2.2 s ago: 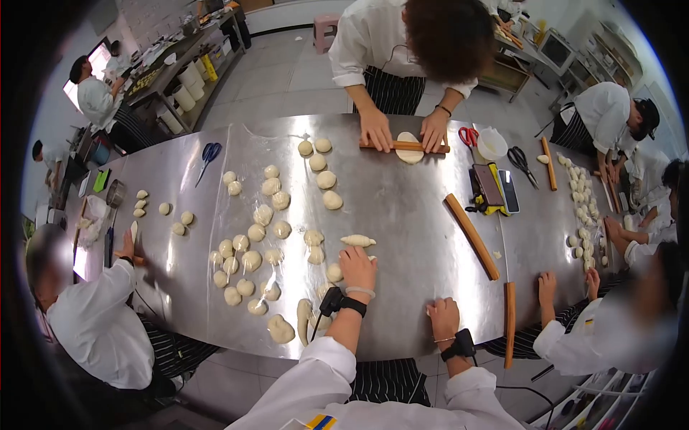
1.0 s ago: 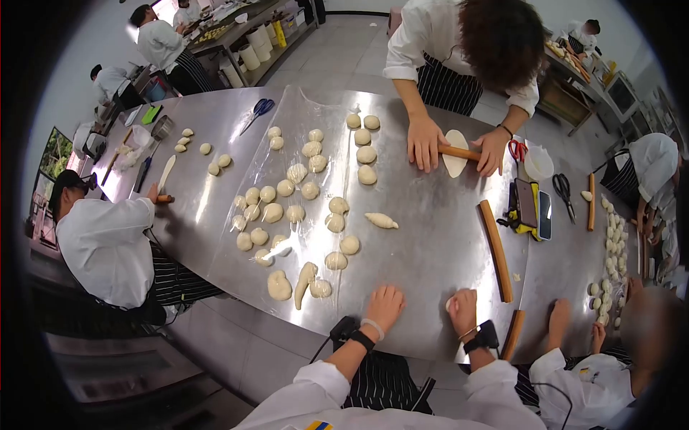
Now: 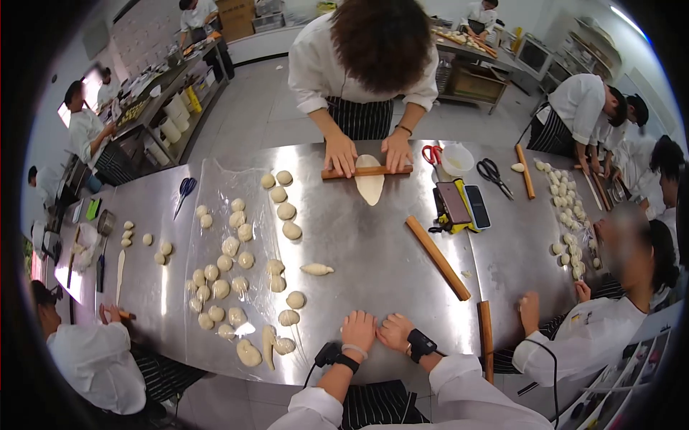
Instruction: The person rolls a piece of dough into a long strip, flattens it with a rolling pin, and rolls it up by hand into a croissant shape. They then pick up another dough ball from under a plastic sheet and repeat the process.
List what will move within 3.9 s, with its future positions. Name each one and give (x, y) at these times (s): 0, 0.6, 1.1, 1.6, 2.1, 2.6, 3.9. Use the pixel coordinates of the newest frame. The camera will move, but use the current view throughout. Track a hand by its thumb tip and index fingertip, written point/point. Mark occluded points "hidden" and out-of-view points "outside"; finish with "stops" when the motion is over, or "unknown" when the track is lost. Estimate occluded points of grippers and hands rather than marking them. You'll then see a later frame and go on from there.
left hand: (375, 322)/(369, 320) (371, 336)/(366, 337) (354, 322)/(350, 318) (372, 317)/(366, 313) (371, 332)/(365, 331) (348, 330)/(343, 326) (357, 324)/(354, 322)
right hand: (376, 331)/(386, 335) (374, 356)/(376, 354) (396, 335)/(401, 333) (380, 339)/(380, 333) (372, 348)/(378, 348) (403, 337)/(409, 337) (384, 341)/(389, 340)

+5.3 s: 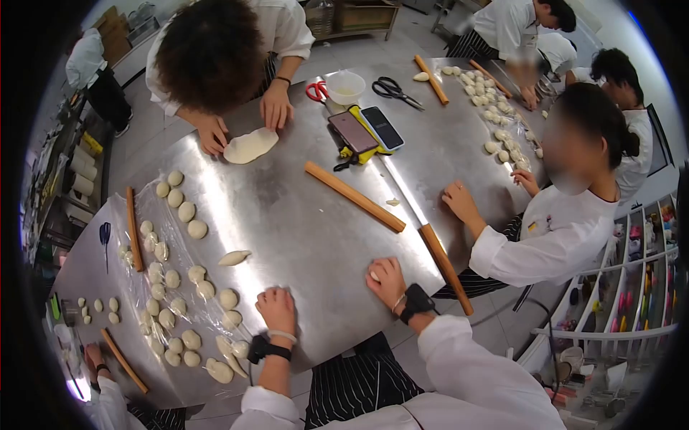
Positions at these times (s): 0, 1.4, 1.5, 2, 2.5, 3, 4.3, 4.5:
dough ball: (375, 276) (413, 231) (481, 204) (380, 288) (286, 317) (219, 311) (252, 297) (277, 263)
clear plastic sheet: (170, 296) (170, 296) (170, 296) (170, 296) (158, 311) (153, 292) (148, 298) (155, 296)
left hand: (288, 295)/(284, 294) (296, 307)/(287, 297) (297, 311)/(292, 301) (300, 334)/(302, 328) (251, 334)/(244, 343) (230, 335)/(227, 340) (211, 314)/(219, 308) (217, 315)/(215, 308)
right hand: (368, 276)/(372, 271) (405, 229)/(427, 208) (477, 198)/(502, 194) (371, 295)/(373, 283) (281, 331)/(279, 310) (222, 321)/(215, 302) (242, 303)/(245, 282) (271, 267)/(275, 252)

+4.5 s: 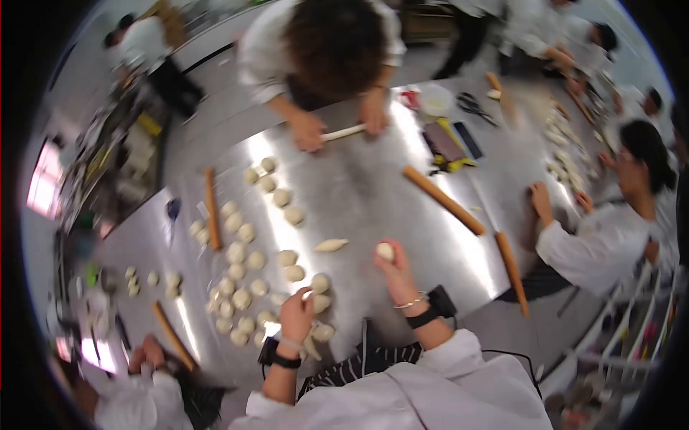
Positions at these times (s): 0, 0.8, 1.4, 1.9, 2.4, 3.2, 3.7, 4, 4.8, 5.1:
dough ball: (384, 252) (310, 272) (264, 283) (397, 279) (392, 284) (405, 275) (408, 273) (408, 300) (395, 274) (408, 310)
clear plastic sheet: (248, 274) (223, 269) (221, 262) (237, 267) (240, 281) (243, 262) (245, 274) stops
left hand: (312, 297)/(309, 291) (296, 307)/(293, 312) (291, 309)/(288, 315) (312, 309)/(312, 295) (347, 336)/(341, 328) (279, 220)/(278, 228) (361, 313)/(355, 301) (382, 333)/(373, 316) stops
right hand: (379, 255)/(382, 242) (278, 281)/(272, 269) (270, 289)/(263, 283) (399, 288)/(394, 271) (386, 265)/(386, 257) (404, 266)/(404, 262) (405, 247)/(406, 236) (407, 293)/(407, 274) (391, 246)/(396, 225) (409, 317)/(411, 296)

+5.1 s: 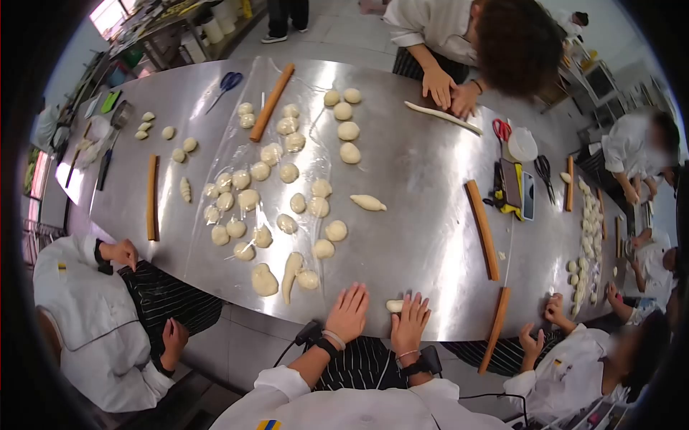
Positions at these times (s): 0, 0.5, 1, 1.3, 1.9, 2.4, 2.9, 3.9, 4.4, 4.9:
dough ball: (397, 306) (398, 299) (397, 298) (413, 260) (407, 263) (406, 273) (443, 259) stops
translucent plastic cup: (522, 144) (522, 144) (522, 144) (522, 144) (522, 144) (522, 144) (522, 144) (474, 169) (244, 156) (222, 150)
right hand: (395, 312)/(408, 295) (398, 301)/(414, 284) (397, 300)/(413, 280) (426, 237)/(443, 223) (419, 245)/(435, 231) (407, 279)/(416, 270) (502, 208)/(502, 216) (495, 167)/(498, 175) (259, 150)/(271, 159) (225, 143)/(245, 151)

